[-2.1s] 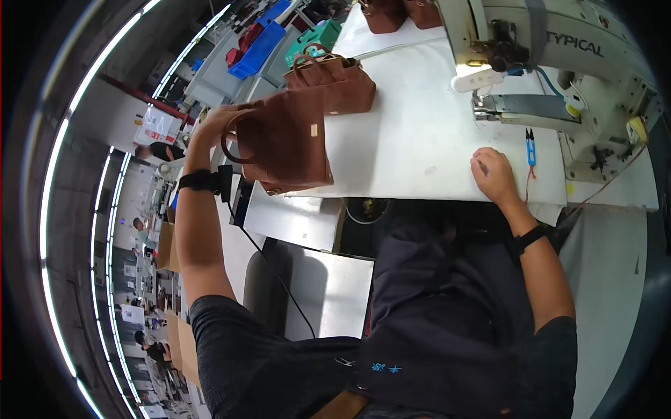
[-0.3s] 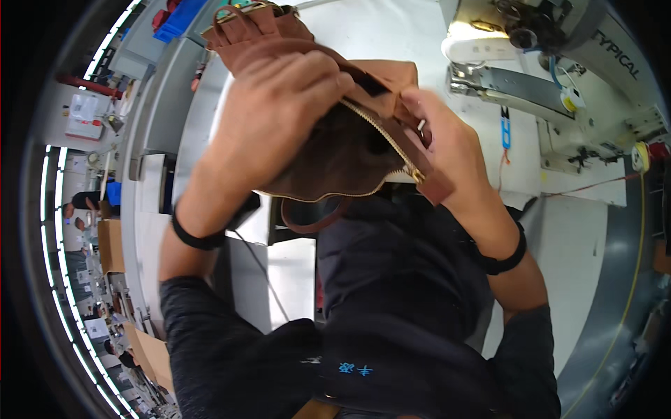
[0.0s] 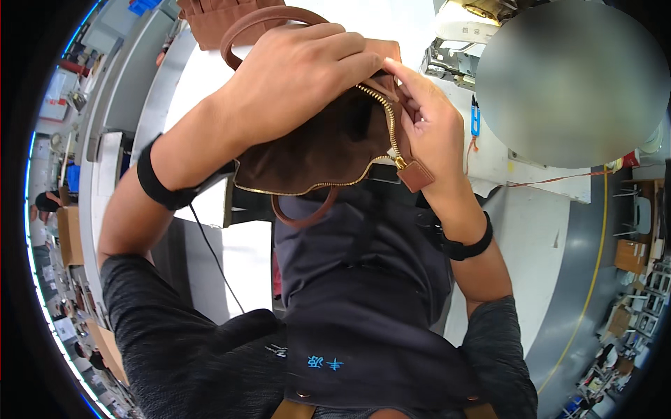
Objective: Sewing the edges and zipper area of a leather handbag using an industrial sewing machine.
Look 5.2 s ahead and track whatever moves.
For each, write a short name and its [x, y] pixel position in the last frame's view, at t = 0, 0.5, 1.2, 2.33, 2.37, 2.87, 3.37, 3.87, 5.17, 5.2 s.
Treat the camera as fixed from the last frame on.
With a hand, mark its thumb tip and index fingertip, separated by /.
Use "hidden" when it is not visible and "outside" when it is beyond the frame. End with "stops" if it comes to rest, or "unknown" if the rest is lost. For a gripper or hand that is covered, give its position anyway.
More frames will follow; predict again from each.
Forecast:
brown handbag with gold zipper: [320, 131] [293, 143] [297, 108] [296, 124] stops
left hand: [348, 76]/[375, 57] [317, 68]/[326, 60] [345, 60]/[354, 59] [346, 62]/[332, 62] [347, 64]/[335, 63] [336, 60]/[342, 60] [343, 66]/[343, 67] [337, 61]/[340, 63] [342, 76]/[352, 73] [344, 74]/[353, 71]
right hand: [385, 104]/[391, 62] [373, 105]/[368, 103] [370, 82]/[366, 75] [359, 83]/[353, 82] [359, 82]/[352, 81] [358, 78]/[355, 80] [358, 79]/[360, 88] [359, 80]/[363, 79] [377, 85]/[375, 75] [377, 85]/[375, 77]

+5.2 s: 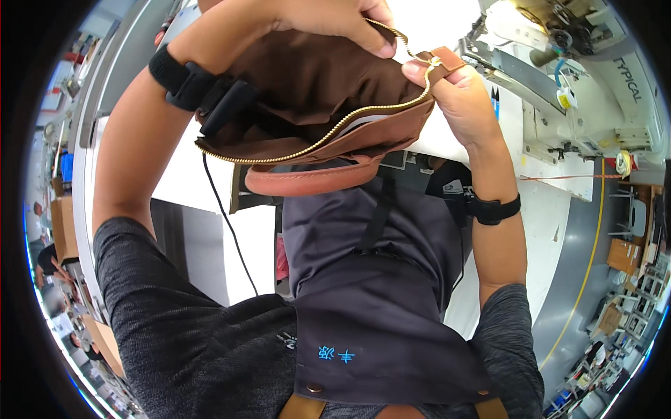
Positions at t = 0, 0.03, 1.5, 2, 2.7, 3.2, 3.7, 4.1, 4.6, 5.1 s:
brown handbag with gold zipper: [320, 100] [320, 99] [366, 44] [362, 54] [356, 56] [362, 46] [369, 6] [396, 9] [394, 5] outside
left hand: [381, 56]/[388, 55] [383, 54]/[389, 53] [312, 20]/[332, 3] [363, 79]/[376, 75] [384, 101]/[399, 122] [358, 66]/[385, 62] outside outside/[491, 5] outside outside
right hand: [412, 70]/[409, 60] [412, 70]/[409, 61] [421, 86]/[421, 60] [422, 113]/[427, 93] [406, 109]/[393, 114] [403, 106]/[395, 118] [472, 79]/[480, 64] [494, 53]/[491, 48] [483, 51]/[478, 45] [479, 40]/[474, 41]

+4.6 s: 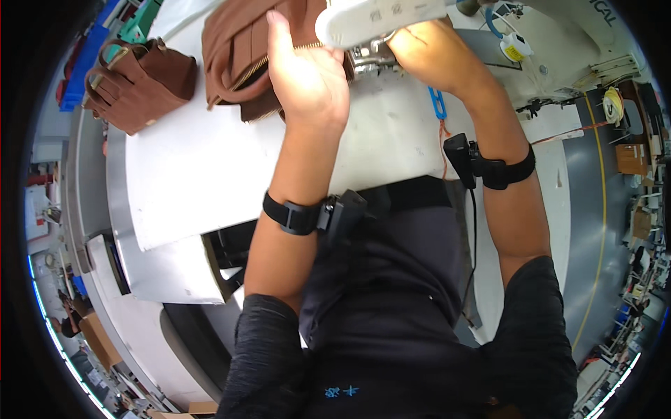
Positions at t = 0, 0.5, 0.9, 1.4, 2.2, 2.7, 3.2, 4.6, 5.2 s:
brown handbag with gold zipper: [255, 50] [248, 40] [250, 37] [260, 43] [263, 52] [262, 49] [268, 43] [272, 49] [270, 49]
left hand: [271, 18]/[313, 2] [263, 14]/outside [260, 16]/outside [271, 51]/[298, 21] [304, 29]/[338, 8] [312, 29]/[336, 11] [321, 52]/[341, 71] [358, 81]/[342, 86] [324, 66]/[310, 73]
right hand: [385, 41]/[377, 35] [374, 30]/[372, 31] [371, 27]/[374, 26] [381, 54]/[390, 52] [382, 30]/[390, 24] [366, 34]/[374, 32] [382, 29]/[398, 20] [375, 30]/[395, 25] [380, 31]/[396, 18]

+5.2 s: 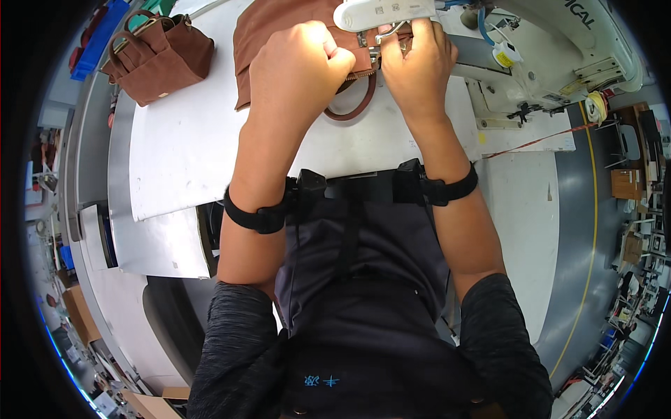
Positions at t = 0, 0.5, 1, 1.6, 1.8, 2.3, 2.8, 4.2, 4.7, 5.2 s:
left hand: [333, 56]/[321, 61] [335, 74]/[320, 45] [327, 74]/[353, 55] [328, 70]/[353, 53] [331, 67]/[354, 48] [341, 73]/[355, 53] [328, 67]/[357, 52] [339, 73]/[358, 57] stops
right hand: [385, 32]/[400, 22] [389, 29]/[404, 20] [389, 34]/[404, 26] [385, 28]/[398, 28] [452, 59]/[469, 31] unknown

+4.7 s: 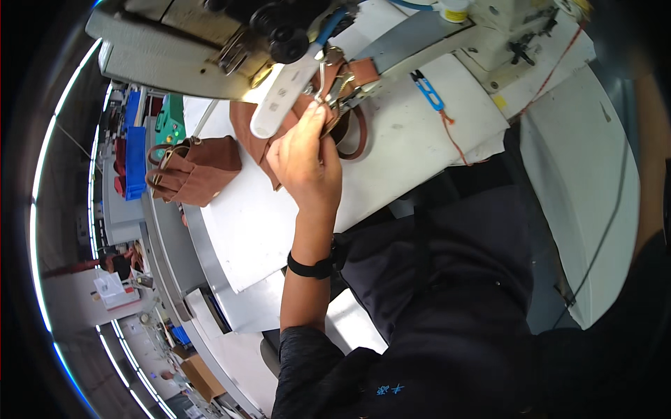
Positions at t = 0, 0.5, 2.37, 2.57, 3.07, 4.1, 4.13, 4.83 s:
brown handbag with gold zipper: [267, 136] [268, 127] [257, 128] [255, 127] [255, 125] [261, 130] stops
left hand: [320, 133]/[322, 110] [323, 130]/[325, 110] [318, 129]/[323, 110] [320, 121]/[321, 109] [321, 117]/[321, 110] stops

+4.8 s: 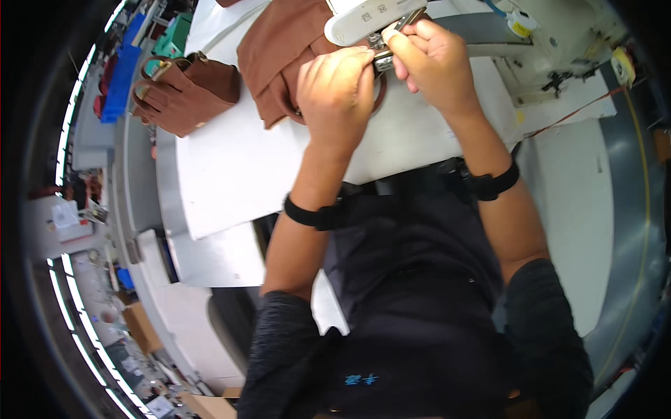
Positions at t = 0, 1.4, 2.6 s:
brown handbag with gold zipper: [288, 58] [301, 95] [341, 148]
left hand: [365, 64]/[370, 57] [341, 52]/[342, 36] [361, 45]/[368, 43]
right hand: [390, 34]/[393, 48] [391, 37]/[393, 46] [424, 54]/[420, 59]

